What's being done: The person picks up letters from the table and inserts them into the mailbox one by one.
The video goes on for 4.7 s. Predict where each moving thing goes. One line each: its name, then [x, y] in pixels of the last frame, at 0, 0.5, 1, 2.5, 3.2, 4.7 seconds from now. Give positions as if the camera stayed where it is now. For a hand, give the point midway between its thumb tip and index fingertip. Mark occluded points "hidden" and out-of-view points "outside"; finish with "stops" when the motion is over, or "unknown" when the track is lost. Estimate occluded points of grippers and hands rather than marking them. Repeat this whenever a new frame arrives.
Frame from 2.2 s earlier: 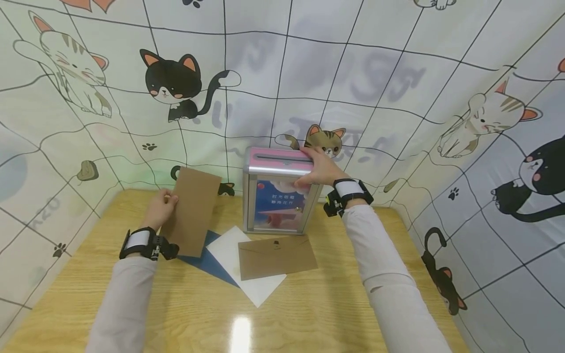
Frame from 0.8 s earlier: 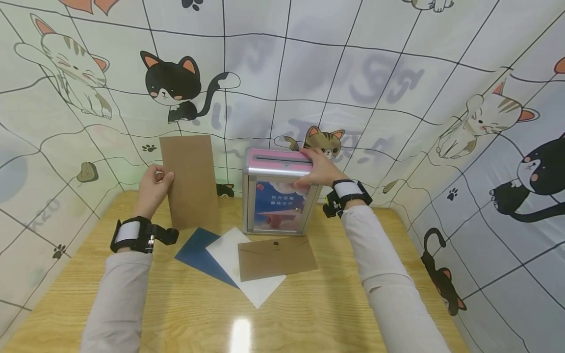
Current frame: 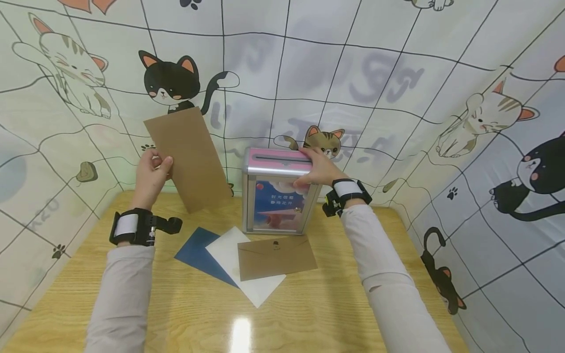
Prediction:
plain brown envelope: [189, 160] [190, 143] [192, 131] [232, 103] [250, 103] [251, 105]
left hand: [172, 157] [173, 141] [175, 129] [219, 106] [234, 107] [237, 108]

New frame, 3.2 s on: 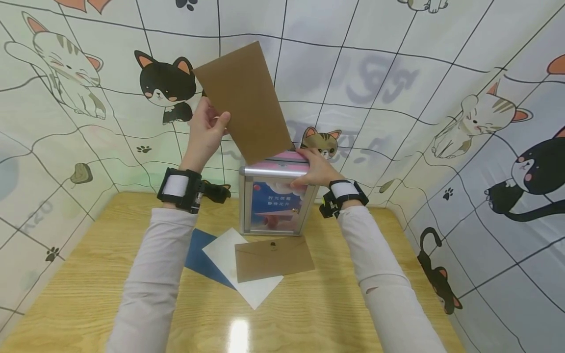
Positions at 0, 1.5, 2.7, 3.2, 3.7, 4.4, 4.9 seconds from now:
plain brown envelope: [246, 104] [248, 106] [248, 104] [251, 103] [255, 113] [266, 121] [276, 131]
left hand: [231, 108] [233, 110] [233, 108] [236, 109] [240, 114] [252, 115] [260, 125]

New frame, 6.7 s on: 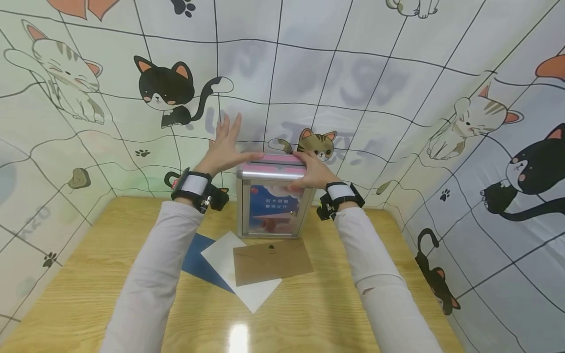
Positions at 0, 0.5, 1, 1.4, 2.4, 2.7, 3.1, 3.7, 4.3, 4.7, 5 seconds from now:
left hand: [254, 133] [238, 146] [218, 167] [211, 182] [214, 214] [217, 223] [219, 228] [226, 236] [231, 243] stops

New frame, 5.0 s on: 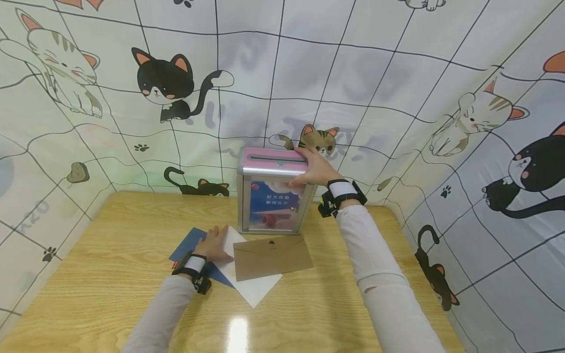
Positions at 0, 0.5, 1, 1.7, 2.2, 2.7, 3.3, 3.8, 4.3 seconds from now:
white envelope: [236, 267] [234, 266] [233, 265] [233, 263] [233, 262] [232, 260] [231, 254] [235, 242] [240, 233]
brown envelope with dark seal: [273, 257] [270, 257] [269, 256] [269, 257] [269, 256] [270, 256] [272, 258] [284, 298] [293, 311]
left hand: [233, 242] [230, 242] [231, 243] [223, 242] [219, 232] [218, 230] [218, 224] [218, 211] [219, 203]

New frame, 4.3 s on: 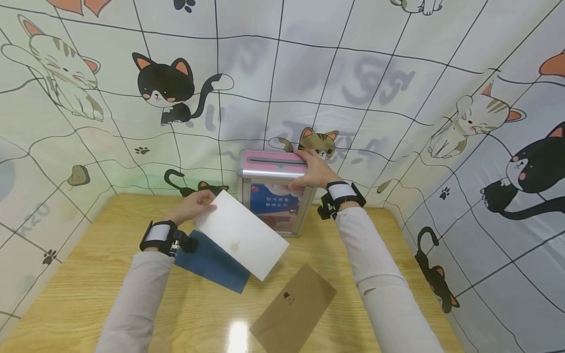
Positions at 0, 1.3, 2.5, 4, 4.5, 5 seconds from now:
white envelope: [240, 235] [258, 202] [252, 139] [236, 105] [237, 122] [240, 125]
left hand: [219, 205] [219, 191] [224, 167] [205, 142] [196, 134] [196, 124]

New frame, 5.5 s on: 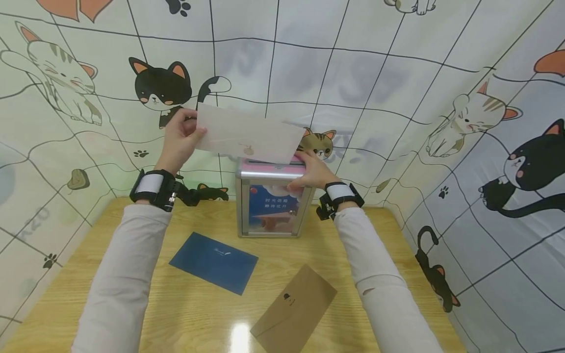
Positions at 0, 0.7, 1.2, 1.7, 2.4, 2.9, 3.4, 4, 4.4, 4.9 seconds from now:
white envelope: [248, 134] [253, 138] [256, 137] [258, 137] [266, 142] [272, 150] [280, 155] hidden hidden hidden
left hand: [207, 122] [219, 118] [230, 105] [233, 102] [259, 108] [273, 128] [278, 146] unknown

